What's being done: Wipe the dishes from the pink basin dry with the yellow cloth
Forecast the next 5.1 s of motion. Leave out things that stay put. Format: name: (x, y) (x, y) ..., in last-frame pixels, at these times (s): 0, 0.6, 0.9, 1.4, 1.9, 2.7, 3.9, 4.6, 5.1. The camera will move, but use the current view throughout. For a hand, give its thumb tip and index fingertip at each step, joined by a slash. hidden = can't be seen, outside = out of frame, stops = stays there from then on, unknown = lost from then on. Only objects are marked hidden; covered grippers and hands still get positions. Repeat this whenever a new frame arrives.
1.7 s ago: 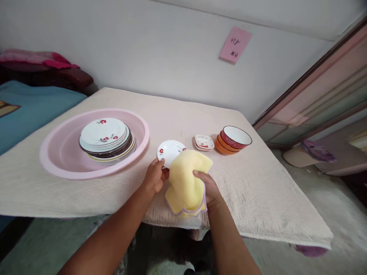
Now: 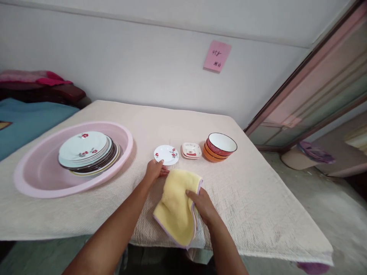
small white plate with red flowers: (83, 145) (83, 145) (83, 145) (83, 145) (83, 145) (83, 145) (153, 170) (155, 168) (148, 172)
yellow cloth with purple trim: (178, 205) (177, 205) (171, 198) (155, 192) (156, 192) (156, 195) (174, 181) (145, 185) (170, 181)
left hand: (165, 160)/(165, 161) (164, 169)/(164, 163) (155, 175)/(156, 174) (118, 177)/(123, 176) (68, 150)/(55, 158) (68, 149)/(60, 152) (146, 173)/(148, 163) (144, 184)/(147, 173) (139, 179)/(144, 165)
right hand: (186, 190)/(183, 186) (183, 189)/(181, 186) (174, 182)/(171, 180) (159, 177)/(155, 178) (160, 179)/(158, 179) (161, 182)/(160, 180) (176, 167)/(173, 167) (144, 188)/(142, 188) (171, 173)/(170, 174)

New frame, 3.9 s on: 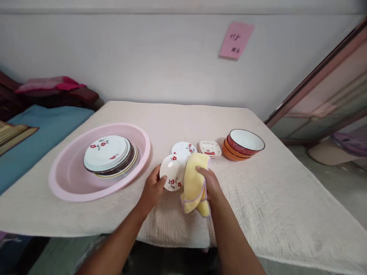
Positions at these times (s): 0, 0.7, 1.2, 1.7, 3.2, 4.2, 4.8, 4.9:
small white plate with red flowers: (173, 173) (175, 170) (168, 175) (164, 173) (164, 174) (163, 172) (170, 183) (169, 184)
yellow cloth with purple trim: (196, 183) (168, 189) (191, 184) (179, 181) (180, 183) (174, 190) (182, 181) (180, 178)
left hand: (168, 176)/(167, 165) (166, 188)/(168, 176) (161, 182)/(164, 168) (159, 177)/(161, 166) (161, 173)/(167, 171) (153, 167)/(157, 173) (167, 175)/(171, 178) (169, 176)/(172, 179)
right hand: (198, 169)/(193, 168) (167, 192)/(165, 192) (192, 175)/(191, 175) (178, 179)/(179, 176) (176, 178)/(178, 171) (175, 191)/(172, 191) (179, 177)/(181, 173) (175, 179)/(175, 178)

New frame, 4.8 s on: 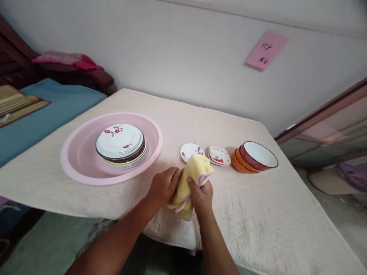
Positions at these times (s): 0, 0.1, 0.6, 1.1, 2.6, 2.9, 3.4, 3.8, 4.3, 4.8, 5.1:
small white plate with red flowers: (181, 182) (179, 182) (179, 171) (181, 179) (183, 175) (183, 179) (194, 172) (192, 174) (195, 172) (189, 174) (190, 171)
yellow cloth with purple trim: (191, 182) (190, 179) (200, 184) (193, 177) (194, 180) (197, 184) (202, 188) (204, 185) (199, 194) (204, 177) (194, 191)
left hand: (179, 174)/(181, 177) (181, 174)/(182, 178) (166, 163)/(169, 165) (179, 171)/(184, 167) (182, 180)/(185, 180) (172, 172)/(175, 169) (181, 173)/(183, 172) (184, 176)/(185, 178) (189, 180)/(191, 179) (180, 173)/(181, 171) (179, 170)/(180, 170)
right hand: (189, 177)/(190, 173) (186, 179)/(185, 177) (203, 178)/(202, 176) (189, 178)/(190, 172) (194, 183)/(193, 169) (194, 181)/(194, 172) (205, 175)/(208, 169) (204, 178)/(208, 169) (203, 176)/(205, 171) (200, 179)/(206, 170) (197, 178)/(201, 170)

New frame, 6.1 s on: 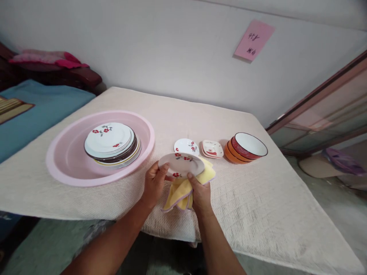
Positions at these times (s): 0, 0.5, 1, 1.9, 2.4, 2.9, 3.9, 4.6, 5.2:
small white plate with red flowers: (181, 166) (187, 164) (185, 164) (173, 170) (181, 182) (181, 183) (188, 168) (175, 161) (182, 168)
yellow cloth with purple trim: (185, 188) (190, 189) (185, 194) (180, 201) (193, 162) (196, 162) (198, 187) (182, 187) (193, 188)
left hand: (169, 164)/(171, 163) (173, 168)/(175, 163) (171, 164)/(171, 168) (161, 161)/(163, 165) (172, 166)/(174, 169) (172, 167)/(174, 171) (177, 173)/(176, 169) (166, 164)/(168, 163) (168, 165)/(169, 165)
right hand: (189, 173)/(191, 165) (192, 173)/(196, 164) (192, 172)/(193, 162) (186, 172)/(183, 163) (199, 168)/(193, 163) (200, 167)/(194, 162) (203, 171)/(207, 161) (183, 170)/(186, 161) (193, 174)/(196, 164)

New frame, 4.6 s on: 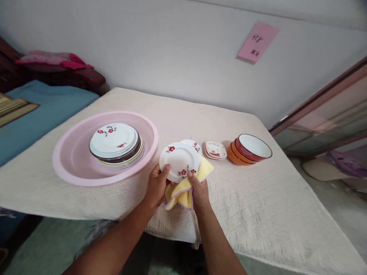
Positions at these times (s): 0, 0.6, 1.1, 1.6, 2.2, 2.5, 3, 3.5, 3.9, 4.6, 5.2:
small white plate with red flowers: (179, 162) (186, 168) (187, 163) (179, 173) (179, 175) (182, 182) (172, 166) (185, 165) (183, 174) (187, 165) (182, 164)
yellow cloth with purple trim: (186, 188) (198, 189) (190, 190) (194, 188) (193, 194) (202, 167) (192, 192) (191, 191) (197, 193) (193, 191) (189, 199)
left hand: (171, 164)/(172, 164) (172, 166)/(173, 165) (177, 167)/(175, 170) (170, 165)/(172, 167) (170, 163)/(173, 163) (175, 168)/(178, 170) (161, 159)/(164, 157) (176, 168)/(177, 161) (173, 166)/(177, 166) (176, 168)/(178, 165) (173, 165)/(176, 163)
right hand: (188, 171)/(190, 161) (197, 175)/(200, 164) (194, 171)/(194, 162) (193, 173)/(193, 163) (194, 175)/(192, 165) (195, 175)/(194, 165) (194, 182)/(192, 174) (196, 174)/(198, 164) (198, 175)/(201, 163) (198, 174)/(199, 163) (193, 184)/(188, 170)

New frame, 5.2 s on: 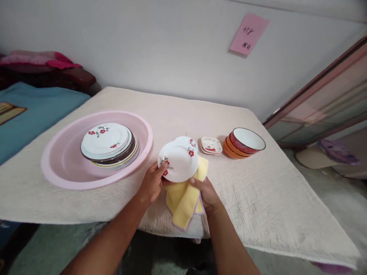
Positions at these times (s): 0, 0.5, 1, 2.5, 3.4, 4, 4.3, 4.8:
small white plate with red flowers: (178, 161) (190, 179) (174, 161) (179, 170) (173, 158) (175, 163) (176, 166) (173, 157)
yellow cloth with purple trim: (186, 196) (188, 207) (206, 175) (192, 183) (189, 178) (194, 174) (186, 178) (176, 182)
left hand: (168, 162)/(171, 161) (179, 174)/(181, 172) (167, 163)/(167, 161) (171, 175)/(176, 166) (164, 166)/(166, 159) (168, 170)/(170, 160) (174, 177)/(177, 163) (170, 173)/(171, 160)
right hand: (188, 180)/(183, 167) (199, 170)/(193, 169) (213, 167)/(210, 161) (192, 173)/(193, 166) (193, 167)/(193, 163) (200, 164)/(201, 159) (188, 168)/(191, 161) (181, 184)/(173, 180)

